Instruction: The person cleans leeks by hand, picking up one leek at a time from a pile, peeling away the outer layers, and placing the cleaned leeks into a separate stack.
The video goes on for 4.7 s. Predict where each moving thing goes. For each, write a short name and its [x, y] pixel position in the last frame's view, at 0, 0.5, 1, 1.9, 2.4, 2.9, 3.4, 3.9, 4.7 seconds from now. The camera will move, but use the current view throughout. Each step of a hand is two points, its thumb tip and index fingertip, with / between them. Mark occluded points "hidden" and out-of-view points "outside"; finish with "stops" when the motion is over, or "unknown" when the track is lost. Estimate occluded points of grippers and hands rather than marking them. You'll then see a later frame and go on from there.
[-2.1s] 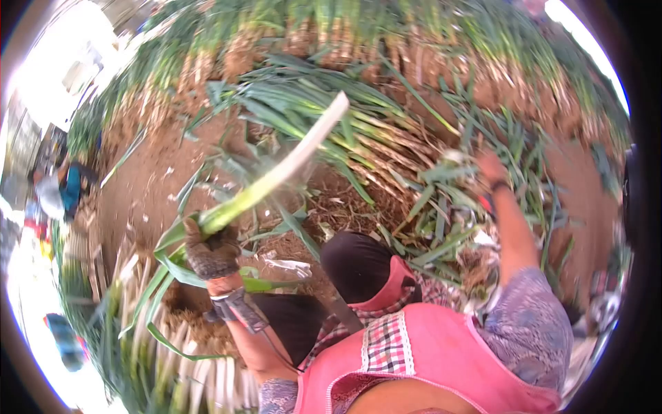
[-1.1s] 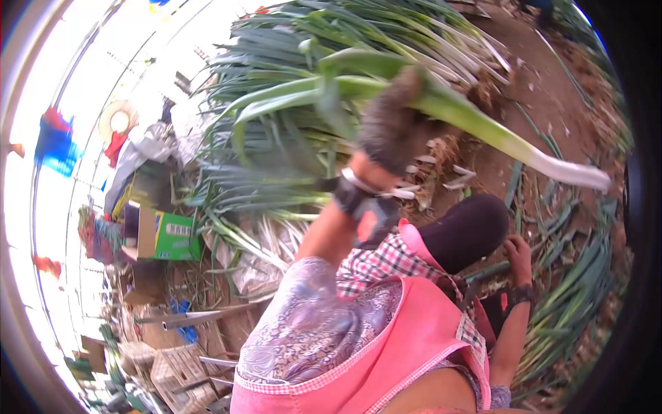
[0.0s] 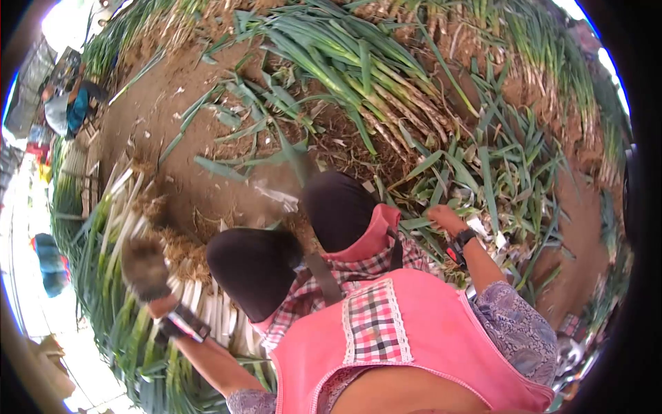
long leek with roots: hidden [318, 55] [296, 49] [325, 71] [205, 71] [189, 114] [153, 135] [162, 127] [183, 114]
left hand: [126, 244]/[131, 239] [284, 105]/[288, 104] [260, 106]/[264, 103] [348, 115]/[351, 114] [293, 98]/[312, 88] [312, 101]/[312, 98] [288, 116]/[291, 108] [301, 120]/[300, 109] [288, 109]/[293, 101]
right hand: [430, 213]/[428, 216] [391, 146]/[394, 139] [368, 152]/[375, 145] [493, 135]/[494, 119] [476, 118]/[485, 109] [358, 122]/[361, 95] [307, 125]/[302, 103] [323, 133]/[318, 103] [327, 124]/[330, 100]

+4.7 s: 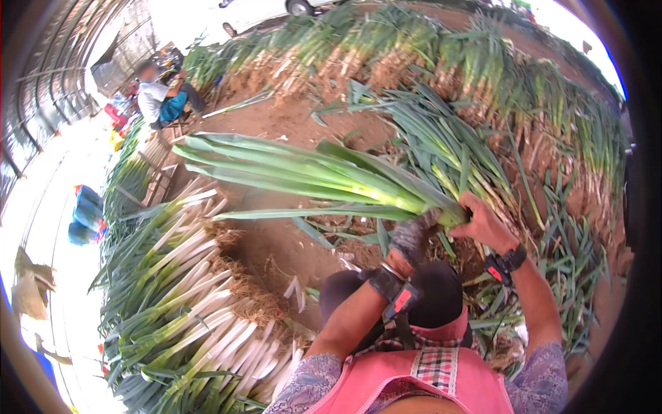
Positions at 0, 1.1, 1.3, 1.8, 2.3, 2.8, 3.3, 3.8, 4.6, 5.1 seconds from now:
long leek with roots: [388, 197] [413, 210] [415, 213] [420, 208] [414, 211] [412, 214] [436, 217] [429, 214] [430, 210] [424, 216]
left hand: [435, 212]/[436, 204] [417, 221]/[411, 196] [415, 222]/[413, 202] [418, 208]/[421, 193] [423, 212]/[418, 193] [417, 214]/[411, 186] [419, 205]/[412, 187] [406, 201]/[401, 185] [399, 196]/[404, 192] [387, 199]/[390, 195]
right hand: [455, 231]/[462, 212] [479, 229]/[477, 221] [485, 231]/[483, 227] [482, 217]/[479, 214] [481, 218]/[480, 216] [574, 265]/[577, 263] [489, 250]/[499, 232] [492, 245]/[498, 236] [498, 228]/[500, 228] [588, 262]/[594, 262]

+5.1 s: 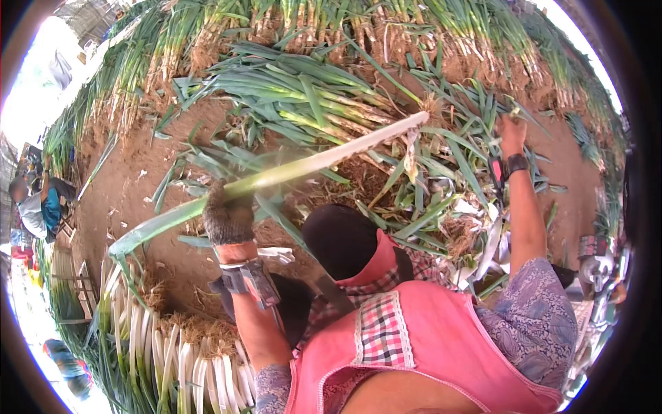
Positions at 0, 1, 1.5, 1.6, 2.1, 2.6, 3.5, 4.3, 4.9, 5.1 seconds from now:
long leek with roots: [269, 178] [277, 170] [279, 166] [280, 166] [259, 183] [283, 171] [246, 175] [263, 182] [214, 193] [225, 184]
left hand: [219, 188]/[223, 181] [217, 178]/[231, 175] [210, 184]/[225, 179] [215, 184]/[226, 181] [224, 192]/[227, 190] [242, 182]/[232, 163] [270, 181]/[257, 161] [258, 177]/[267, 158] [186, 196]/[189, 175] [196, 181]/[204, 166]
right hand: [498, 116]/[505, 113] [356, 154]/[363, 150] [481, 132]/[490, 119] [456, 132]/[462, 116] [503, 129]/[500, 128] [462, 115]/[463, 106] [287, 205]/[263, 178] [331, 161]/[319, 146] [486, 138]/[492, 126] [466, 126]/[463, 126]

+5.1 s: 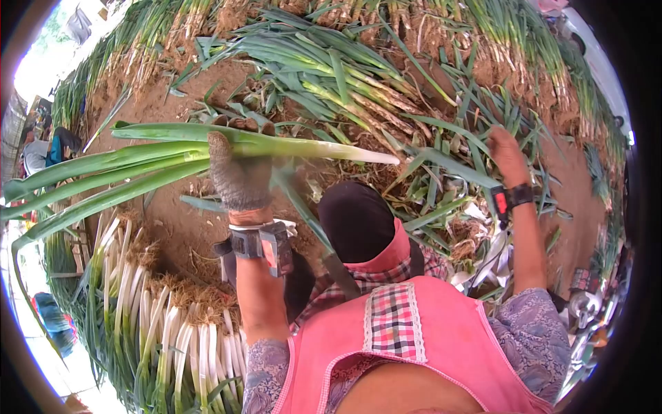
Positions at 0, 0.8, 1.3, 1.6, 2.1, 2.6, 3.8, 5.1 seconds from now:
long leek with roots: [243, 145] [242, 137] [248, 135] [250, 134] [256, 135] [253, 140] [242, 154] [259, 154]
left hand: [211, 138]/[222, 122] [230, 149]/[219, 98] [247, 141]/[234, 111] [257, 135]/[242, 112] [263, 134]/[265, 121] [245, 130]/[243, 127] [167, 169]/[180, 142] [149, 187]/[166, 153]
right hand: [495, 131]/[491, 131] [358, 149]/[358, 128] [361, 162]/[364, 139] [363, 164]/[367, 147] [339, 154]/[339, 136] [346, 147]/[353, 138] [349, 145]/[357, 137] [531, 158]/[530, 153]

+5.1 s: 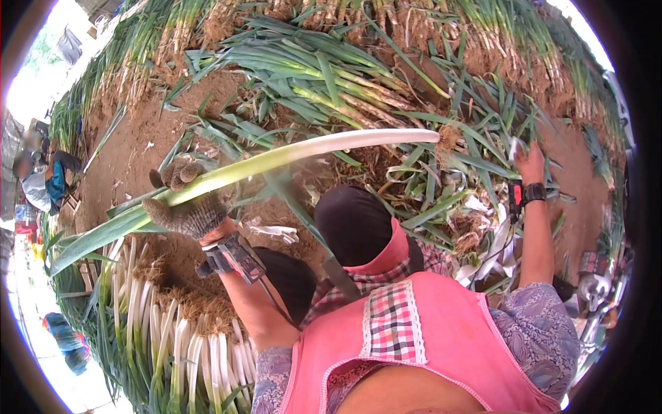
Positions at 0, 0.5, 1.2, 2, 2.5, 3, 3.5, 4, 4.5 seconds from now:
long leek with roots: [248, 168] [225, 178] [137, 290] [164, 389] outside outside hidden hidden hidden
left hand: [145, 208]/[158, 175] [149, 203]/[160, 174] [108, 311]/[103, 296] outside outside outside [250, 402]/[252, 396] [167, 200]/[171, 185] [219, 151]/[225, 146]
right hand: [528, 145]/[526, 140] [449, 142]/[434, 143] [467, 199]/[470, 191] [437, 210]/[438, 205] [429, 215]/[427, 207] [432, 206]/[430, 199] [438, 211]/[439, 207] [413, 193]/[415, 191] [367, 126]/[368, 114]

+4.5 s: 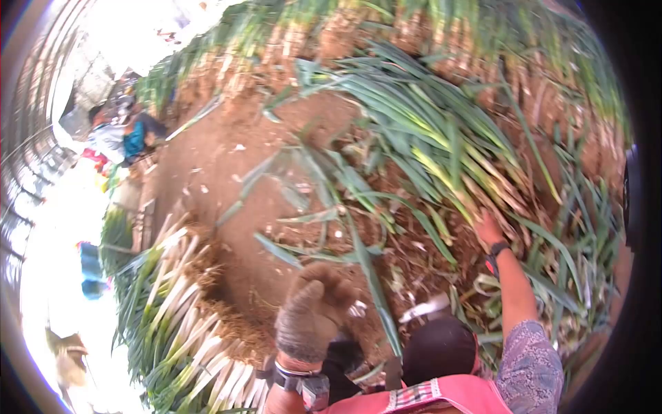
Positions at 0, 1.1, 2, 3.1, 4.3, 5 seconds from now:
thick leek with dirty skin: [439, 174] [505, 278] [551, 300] [376, 242] [324, 245] [320, 241]
left hand: [314, 285]/[323, 272] [396, 285]/[395, 286] [521, 374]/[529, 381] [371, 359]/[370, 309] [236, 283]/[246, 268] [256, 293]/[261, 284]
right hand: [478, 224]/[483, 207] [545, 362]/[550, 358] unknown

